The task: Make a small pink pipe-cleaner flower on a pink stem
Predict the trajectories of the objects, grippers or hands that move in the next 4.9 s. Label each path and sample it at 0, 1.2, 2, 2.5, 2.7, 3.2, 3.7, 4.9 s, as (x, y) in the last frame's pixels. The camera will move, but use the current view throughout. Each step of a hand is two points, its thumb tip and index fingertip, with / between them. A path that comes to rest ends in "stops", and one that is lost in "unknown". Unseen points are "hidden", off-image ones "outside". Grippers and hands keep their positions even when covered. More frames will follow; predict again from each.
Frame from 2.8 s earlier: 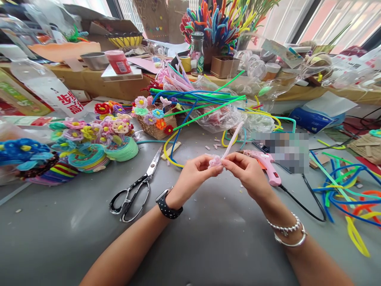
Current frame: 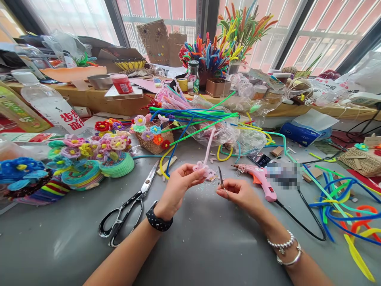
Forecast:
pink pipe-cleaner flower with stem: (202, 169) (206, 173) (208, 173) (207, 172) (206, 170) (207, 171) (210, 174) (205, 170)
small silver scissors: (221, 181) (221, 187) (222, 190) (220, 188) (219, 187) (221, 186) (221, 186) (218, 188)
left hand: (204, 172)/(201, 171) (208, 174)/(199, 169) (210, 176)/(202, 168) (209, 175)/(201, 168) (208, 174)/(201, 167) (208, 173)/(205, 170) (212, 177)/(209, 175) (206, 171)/(202, 165)
right hand: (216, 191)/(221, 196) (215, 196)/(230, 204) (216, 204)/(226, 202) (214, 199)/(225, 204) (215, 196)/(226, 203) (214, 197)/(223, 203) (214, 195)/(223, 202) (213, 198)/(222, 207)

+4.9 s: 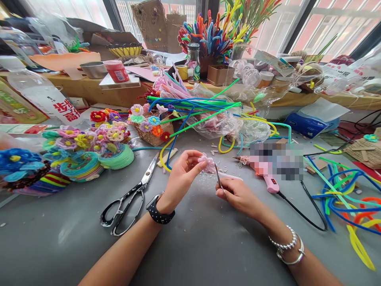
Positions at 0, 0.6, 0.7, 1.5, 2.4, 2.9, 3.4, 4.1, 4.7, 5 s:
pink pipe-cleaner flower with stem: (206, 161) (199, 157) (196, 156) (208, 166) (208, 166) (207, 164) (207, 164) (205, 162) (209, 166) (210, 166)
small silver scissors: (219, 180) (234, 172) (251, 170) (216, 179) (217, 178) (220, 177) (221, 181) (219, 180) stops
left hand: (207, 162)/(203, 156) (199, 156)/(190, 151) (198, 155)/(188, 150) (210, 166)/(199, 159) (209, 165)/(197, 157) (207, 163)/(196, 155) (210, 166)/(197, 154) (207, 163)/(194, 153) (212, 168)/(199, 157) (213, 170)/(200, 158)
right hand: (213, 189)/(222, 198) (258, 178)/(230, 194) (273, 163)/(242, 186) (212, 190)/(213, 200) (212, 189)/(218, 201) (215, 187)/(223, 200) (217, 197)/(222, 200) (213, 190)/(227, 202) (217, 192)/(217, 199) (214, 188)/(222, 199)

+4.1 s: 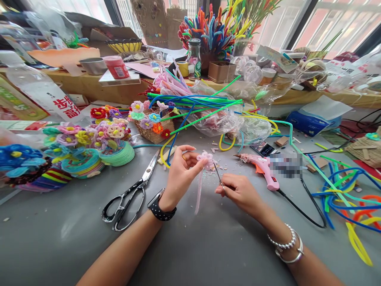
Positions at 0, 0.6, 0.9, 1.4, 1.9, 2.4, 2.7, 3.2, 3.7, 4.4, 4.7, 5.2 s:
pink pipe-cleaner flower with stem: (205, 160) (209, 163) (210, 163) (209, 162) (210, 162) (207, 161) (210, 163) (212, 165) (217, 171) (227, 167) (215, 165) (208, 160)
small silver scissors: (219, 177) (219, 177) (220, 175) (225, 173) (223, 176) (223, 176) (225, 176) (224, 177) (235, 165) (249, 164) (241, 163) (220, 183)
left hand: (207, 160)/(195, 150) (212, 165)/(200, 154) (214, 167)/(200, 155) (210, 163)/(198, 150) (213, 166)/(200, 151) (208, 162)/(196, 149) (210, 164)/(200, 151) (213, 166)/(203, 153) (216, 172)/(210, 157) (224, 177)/(223, 174) (216, 168)/(215, 164) (210, 161)/(209, 158)
right hand: (213, 187)/(227, 199) (217, 189)/(217, 196) (214, 185)/(223, 196) (223, 187)/(225, 195) (222, 188)/(227, 199) (219, 185)/(233, 198) (222, 189)/(229, 197) (218, 189)/(230, 197) (227, 175)/(230, 186) (231, 166)/(229, 170) (225, 169)/(221, 172) (213, 197)/(219, 197)

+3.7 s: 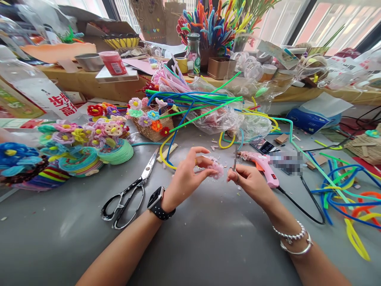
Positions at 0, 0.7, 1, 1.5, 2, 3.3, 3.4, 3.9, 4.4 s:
pink pipe-cleaner flower with stem: (217, 168) (227, 165) (214, 163) (207, 158) (207, 157) (207, 158) (206, 159) (209, 161) (206, 158)
small silver scissors: (235, 162) (249, 161) (241, 161) (220, 180) (218, 173) (220, 173) (222, 172) (219, 176) (221, 173)
left hand: (216, 170)/(209, 155) (224, 174)/(222, 172) (216, 165)/(215, 162) (210, 159)/(208, 155) (210, 158)/(207, 157) (208, 158)/(207, 156) (208, 158)/(208, 156) (213, 162)/(205, 157) (209, 161)/(203, 155)
right hand: (227, 172)/(230, 184) (231, 164)/(229, 167) (225, 167)/(220, 169) (212, 195)/(219, 195) (214, 185)/(220, 195) (216, 181)/(226, 196) (215, 183)/(224, 194) (218, 191)/(219, 196) (215, 184)/(229, 197)

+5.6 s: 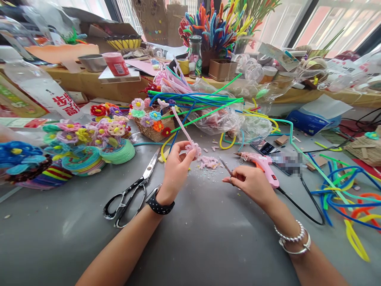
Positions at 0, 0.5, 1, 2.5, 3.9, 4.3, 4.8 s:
pink pipe-cleaner flower with stem: (192, 149) (201, 162) (206, 161) (202, 156) (211, 168) (212, 167) (205, 158)
small silver scissors: (229, 171) (235, 180) (230, 180) hidden (230, 180) stops
left hand: (196, 149)/(193, 145) (205, 162)/(203, 159) (209, 161)/(205, 158) (205, 155)/(207, 157) (217, 168)/(218, 170) (214, 165)/(212, 169) (208, 159)/(206, 162)
right hand: (230, 178)/(237, 187) (230, 187)/(250, 202) (227, 189)/(241, 197) (215, 183)/(209, 176) (229, 176)/(227, 178) (219, 170)/(212, 173) (211, 158)/(207, 160)

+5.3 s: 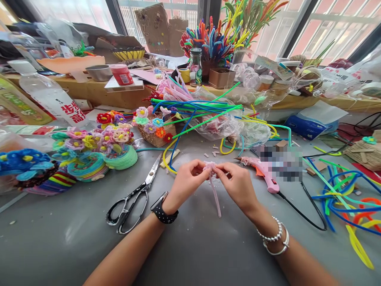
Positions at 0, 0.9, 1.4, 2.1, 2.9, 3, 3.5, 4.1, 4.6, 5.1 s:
pink pipe-cleaner flower with stem: (210, 167) (209, 167) (212, 167) (221, 159) (212, 167) stops
left hand: (214, 169)/(211, 173) (213, 169)/(209, 174) (214, 169)/(215, 168) (207, 159)/(218, 167) (215, 168)/(217, 168) (215, 168)/(216, 169) (216, 171)/(216, 168) (214, 170)/(211, 171) (210, 172)/(213, 169) (214, 171)/(215, 167)
right hand: (215, 169)/(211, 172) (215, 170)/(211, 172) (216, 168)/(211, 166) (225, 160)/(224, 159) (217, 168)/(214, 168) (218, 168)/(214, 170) (216, 169)/(211, 163) (216, 172)/(210, 165) (216, 171)/(210, 162) (217, 168)/(213, 162)

